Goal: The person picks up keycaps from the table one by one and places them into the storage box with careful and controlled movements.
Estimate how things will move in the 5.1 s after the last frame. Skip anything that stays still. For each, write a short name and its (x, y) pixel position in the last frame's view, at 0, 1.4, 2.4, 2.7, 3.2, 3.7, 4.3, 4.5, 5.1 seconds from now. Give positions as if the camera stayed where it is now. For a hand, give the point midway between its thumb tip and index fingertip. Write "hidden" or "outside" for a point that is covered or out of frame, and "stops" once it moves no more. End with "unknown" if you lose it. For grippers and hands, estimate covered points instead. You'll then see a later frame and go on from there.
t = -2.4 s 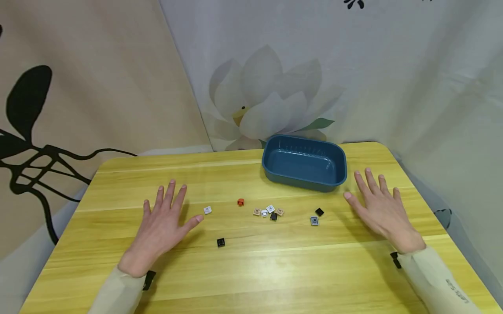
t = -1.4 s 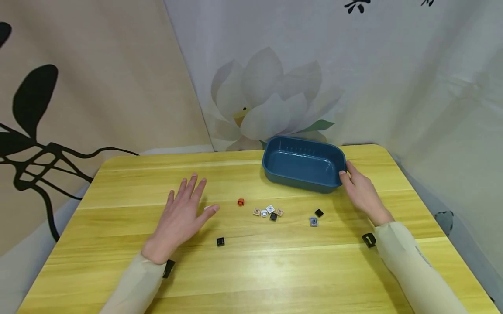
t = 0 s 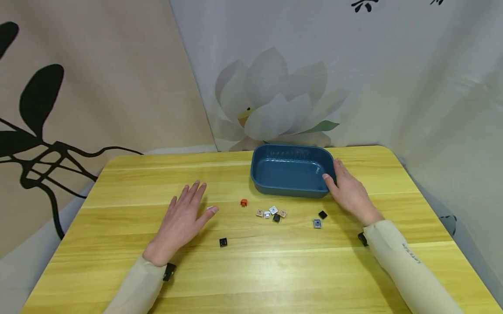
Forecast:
white keycap: hidden (213, 212) (263, 175) (274, 173) (279, 174) (277, 175) stops

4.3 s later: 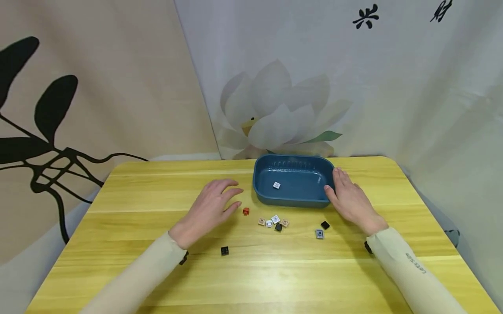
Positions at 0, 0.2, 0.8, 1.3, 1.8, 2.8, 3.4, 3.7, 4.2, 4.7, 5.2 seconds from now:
black keycap: (225, 250) (225, 250) (225, 250) (223, 248) (223, 234) hidden hidden hidden hidden hidden hidden
left hand: (237, 198) (235, 214) (229, 248) (224, 253) (222, 236) (246, 202) (270, 184) (276, 184) (283, 187) stops

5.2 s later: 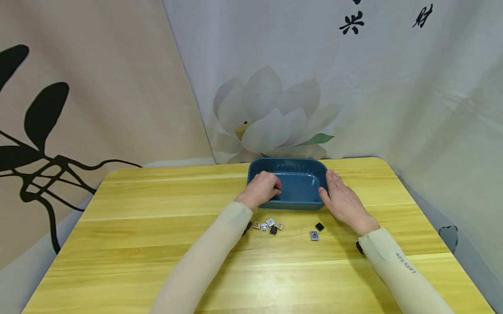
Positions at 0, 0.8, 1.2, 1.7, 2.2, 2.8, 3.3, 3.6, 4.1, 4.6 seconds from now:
red keycap: (241, 215) (241, 215) (241, 215) (241, 215) hidden hidden hidden (236, 223) (246, 212) (259, 197)
left hand: (277, 192) (247, 190) (238, 201) (239, 214) (241, 222) (234, 224) (229, 227) (233, 223) (244, 214) (258, 199)

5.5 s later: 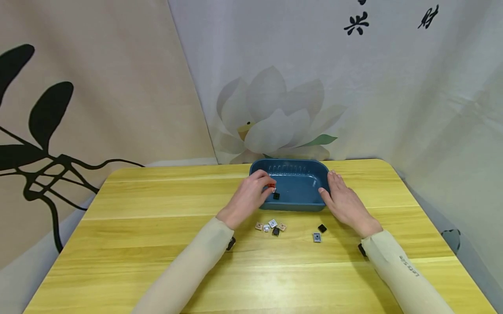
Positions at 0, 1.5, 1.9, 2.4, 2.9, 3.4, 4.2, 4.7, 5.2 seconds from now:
red keycap: (271, 186) hidden hidden (267, 198) stops
left hand: (271, 188) (270, 190) (270, 184) (264, 199) (263, 219) (260, 223) (257, 229) (258, 228) (254, 224)

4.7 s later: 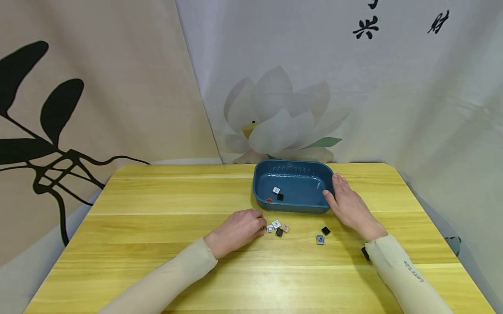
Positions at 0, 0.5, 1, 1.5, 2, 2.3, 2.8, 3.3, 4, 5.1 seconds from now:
pale pink keycap: (263, 229) (261, 223) (259, 216) (256, 210) (261, 200) (266, 193) (272, 185) hidden hidden hidden
left hand: (259, 230) (256, 226) (255, 219) (255, 211) (260, 201) (265, 194) (270, 187) (269, 188) stops

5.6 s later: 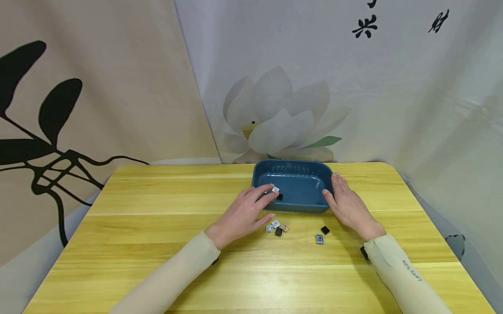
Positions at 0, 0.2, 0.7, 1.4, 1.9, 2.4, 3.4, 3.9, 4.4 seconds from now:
white keycap: (269, 229) (269, 229) (269, 229) hidden hidden hidden hidden hidden (274, 190)
left hand: (272, 205) (273, 213) (273, 228) (268, 230) (262, 230) (260, 230) (262, 213) (269, 203) (274, 192)

